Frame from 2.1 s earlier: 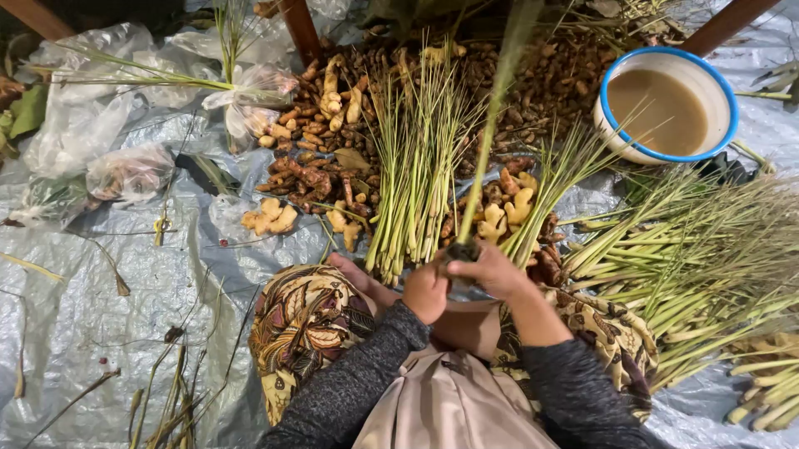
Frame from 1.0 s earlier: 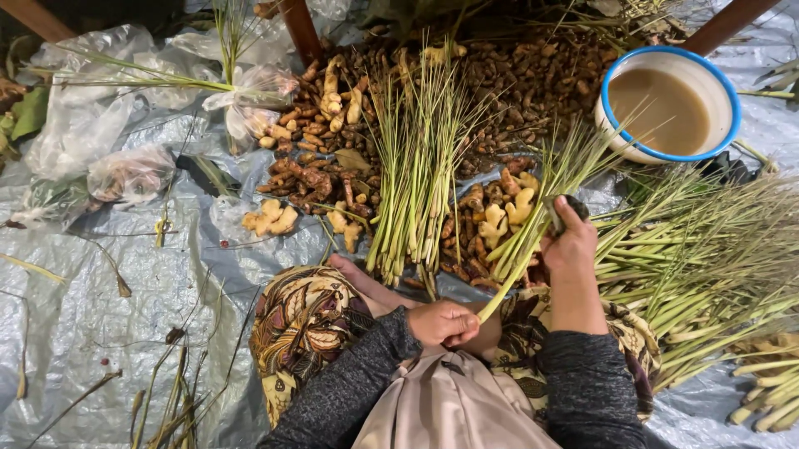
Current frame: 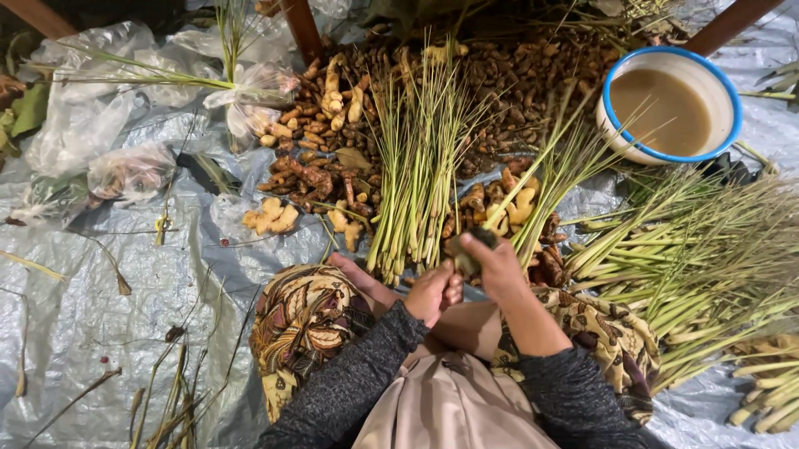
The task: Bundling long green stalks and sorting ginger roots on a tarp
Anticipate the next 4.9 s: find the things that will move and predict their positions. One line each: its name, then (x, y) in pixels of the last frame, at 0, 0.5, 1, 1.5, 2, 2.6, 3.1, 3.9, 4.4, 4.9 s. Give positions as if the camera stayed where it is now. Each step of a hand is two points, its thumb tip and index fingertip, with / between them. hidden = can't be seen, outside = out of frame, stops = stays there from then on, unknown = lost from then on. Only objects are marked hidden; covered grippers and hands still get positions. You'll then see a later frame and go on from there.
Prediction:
dark scrubbing cloth: (472, 249) (549, 214) (461, 253) (505, 228) (585, 215) (454, 258) (501, 235) (475, 253) (510, 229) (570, 216)
lemongrass stalk: (524, 180) (539, 214) (530, 161) (528, 182) (559, 225) (506, 161) (524, 181) (515, 168) (523, 194) (549, 217)
left hand: (450, 259)/(452, 282) (477, 292)/(485, 317) (450, 278)/(445, 286) (460, 271)/(462, 297) (480, 300)/(467, 325) (430, 250)/(443, 285) (459, 259)/(454, 295) (454, 263)/(462, 299) (461, 264)/(453, 300) (473, 292)/(465, 295)
right hand: (458, 238)/(463, 247) (543, 203)/(545, 213) (435, 271)/(447, 254) (494, 220)/(496, 228) (577, 202)/(579, 213) (442, 278)/(449, 271) (486, 224)/(492, 230) (459, 259)/(463, 246) (495, 221)/(499, 222) (562, 201)/(565, 209)

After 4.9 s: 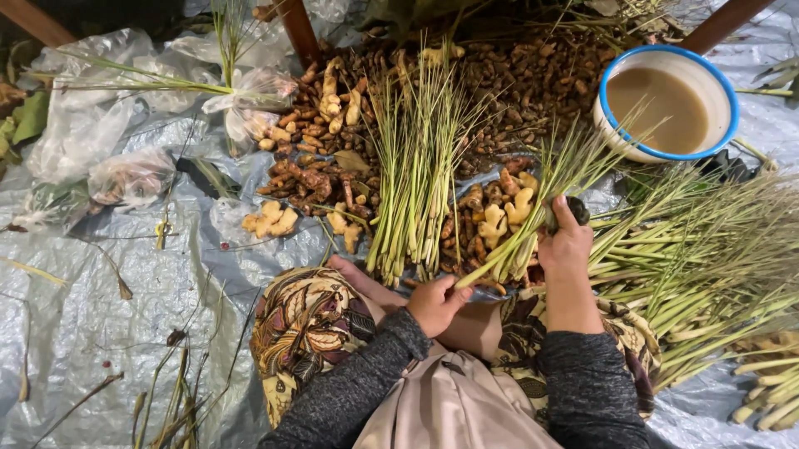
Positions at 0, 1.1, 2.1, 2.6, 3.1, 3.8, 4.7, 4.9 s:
dark scrubbing cloth: (567, 213) (554, 213) (532, 218) (533, 215) (543, 201) (457, 248) (532, 219) (458, 244)
lemongrass stalk: (546, 215) (536, 214) (533, 208) (539, 207) (542, 194) hidden hidden hidden
lemongrass stalk: hidden hidden hidden hidden (402, 184) (478, 130) (541, 190) (484, 133)
left hand: (471, 290)/(463, 294) (477, 284)/(466, 313) (474, 281)/(472, 306) (461, 278)/(455, 286) (413, 244)/(408, 254) (437, 266)/(440, 256) (470, 279)/(467, 271) (452, 258)/(454, 265)
right hand: (558, 199)/(562, 206) (543, 200)/(543, 206) (513, 213)/(521, 218) (513, 221)/(541, 225) (534, 187)/(550, 200) (440, 259)/(449, 257) (550, 190)/(532, 198) (466, 230)/(457, 239)

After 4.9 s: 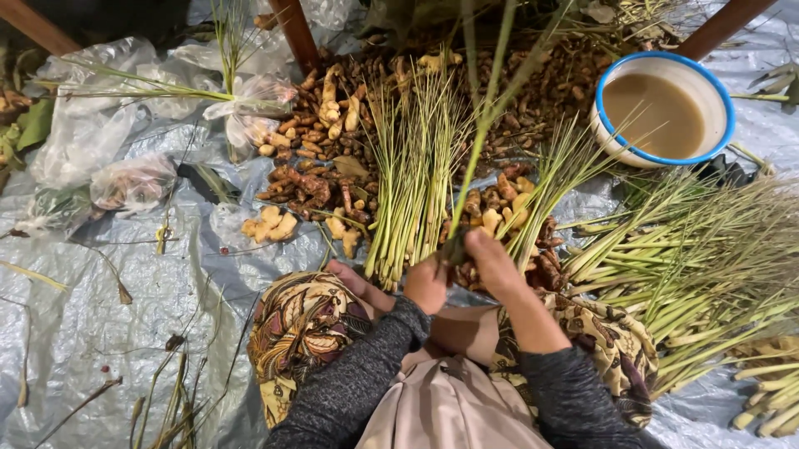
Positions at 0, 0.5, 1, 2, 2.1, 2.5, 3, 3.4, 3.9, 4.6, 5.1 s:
dark scrubbing cloth: (456, 247) (477, 238) (455, 247) (455, 254) (448, 253) (497, 235) (549, 217) (453, 252) (498, 235) (548, 218) (458, 254)
lemongrass stalk: (481, 137) (514, 143) (499, 146) (493, 136) (478, 140) (528, 182) (549, 202) (472, 143) (523, 175) (548, 206) (497, 143)
left hand: (450, 261)/(452, 269) (452, 253)/(455, 271) (454, 259)/(451, 269) (457, 255)/(454, 257) (441, 250)/(447, 244) (464, 273)/(465, 281) (480, 288)/(476, 288) (438, 255)/(452, 273) (472, 274)/(471, 299) (478, 289)/(470, 287) (443, 258)/(456, 278)
right hand: (464, 233)/(455, 243) (489, 212)/(474, 222) (458, 239)/(452, 245) (443, 262)/(448, 259) (435, 249)/(444, 251) (488, 220)/(486, 224) (553, 204)/(551, 206) (440, 243)/(446, 255) (490, 218)/(485, 228) (553, 200)/(550, 203) (447, 260)/(454, 267)

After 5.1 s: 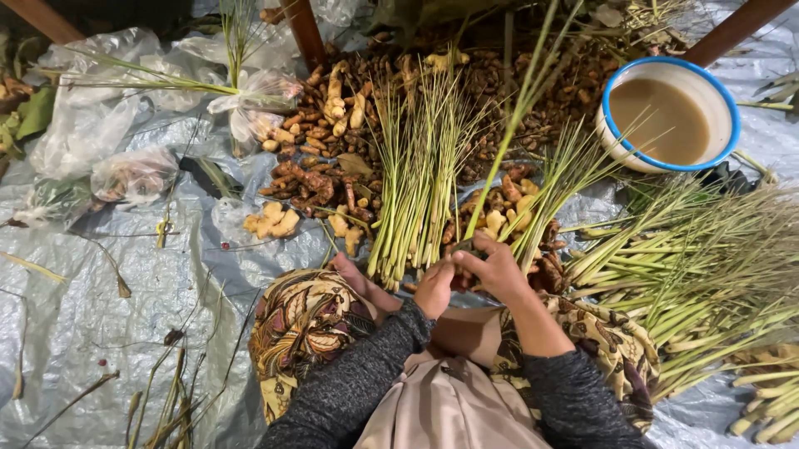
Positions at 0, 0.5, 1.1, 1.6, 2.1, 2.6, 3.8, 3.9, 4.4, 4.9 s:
dark scrubbing cloth: (463, 253) (545, 230) (517, 242) (484, 248) (560, 228) (470, 251) (577, 227) (553, 236) (494, 246) (572, 233)
lemongrass stalk: (506, 142) (546, 213) (547, 190) (518, 158) (555, 228) (503, 161) (574, 221) (552, 213) (526, 184) (569, 230)
left hand: (447, 256)/(460, 278) (488, 289)/(481, 317) (469, 265)/(474, 290) (465, 257)/(476, 286) (498, 320)/(491, 350) (468, 260)/(467, 249) (494, 297)/(488, 308) (486, 283)/(490, 297) (476, 273)/(472, 296) (489, 300)/(477, 312)
right hand: (452, 258)/(459, 266) (546, 207)/(541, 212) (499, 230)/(503, 228) (472, 242)/(476, 248) (562, 206)/(561, 213) (459, 251)/(465, 251) (604, 201)/(579, 206) (573, 203)/(556, 207) (479, 236)/(481, 244) (582, 204)/(569, 215)

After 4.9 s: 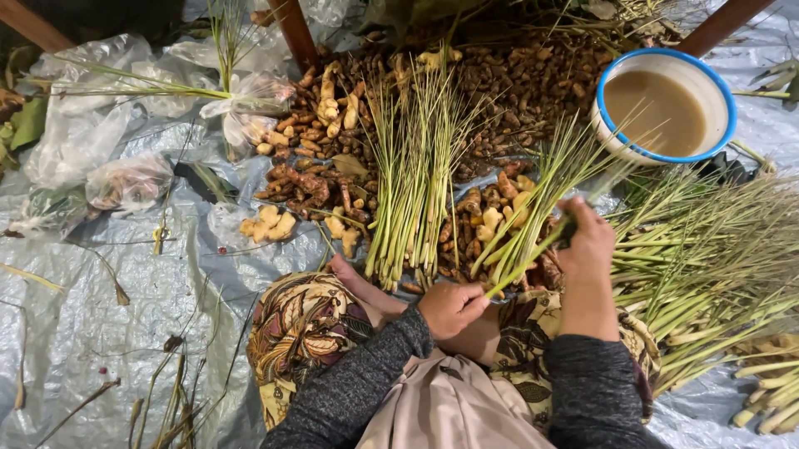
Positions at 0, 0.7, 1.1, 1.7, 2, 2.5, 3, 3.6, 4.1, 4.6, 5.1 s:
dark scrubbing cloth: (568, 227) (467, 258) (504, 236) (598, 222) (563, 226) (456, 251) (568, 209) (512, 235) (539, 236) (569, 223) (571, 217)
lemongrass stalk: (564, 224) (487, 178) (525, 202) (585, 227) (549, 216) (512, 172) (547, 222) (530, 202) (536, 192) stops
left hand: (486, 297)/(475, 309) (461, 258)/(467, 292) (470, 268)/(471, 306) (482, 293)/(462, 327) (462, 264)/(464, 296) (439, 252)/(452, 273) (479, 273)/(471, 308) (465, 270)/(464, 298) (438, 257)/(427, 258) (412, 229)/(395, 218) (404, 242)/(387, 226)
right hand: (577, 198)/(565, 209) (453, 239)/(460, 261) (501, 216)/(488, 235) (633, 192)/(605, 200) (594, 197)/(561, 203) (445, 250)/(450, 261) (567, 198)/(548, 212) (490, 241)/(504, 253) (512, 240)/(542, 255) (583, 198)/(564, 208) (584, 201)/(571, 195)

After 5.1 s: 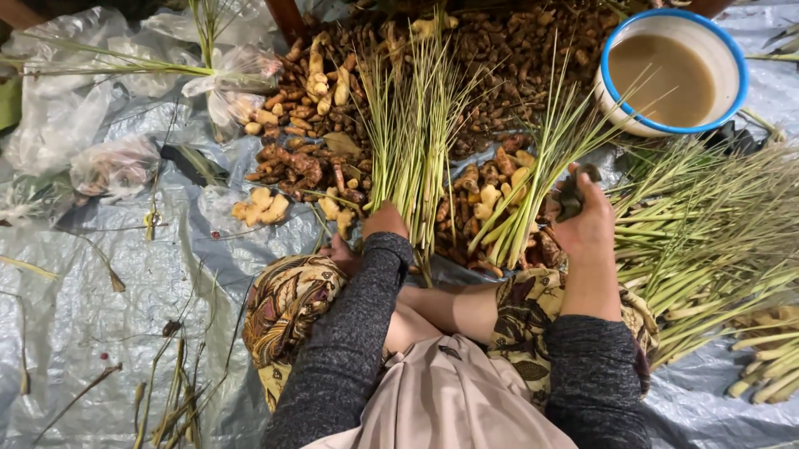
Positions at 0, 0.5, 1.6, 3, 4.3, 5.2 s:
dark scrubbing cloth: (573, 195) (479, 216) (475, 218) (517, 197) (489, 203) (447, 224)
lemongrass stalk: (406, 143) (417, 144) (487, 147) (526, 176) (519, 167) (480, 132)
left hand: (401, 223)/(384, 206) (418, 217)/(427, 234) (446, 236)/(451, 259) (471, 248)/(461, 293) (462, 249)/(462, 263) (430, 227)/(432, 234)
right hand: (587, 177)/(574, 172) (475, 208)/(478, 206) (492, 206)/(479, 210) (514, 191)/(517, 188) (492, 202)/(496, 199) (439, 233)/(441, 221)

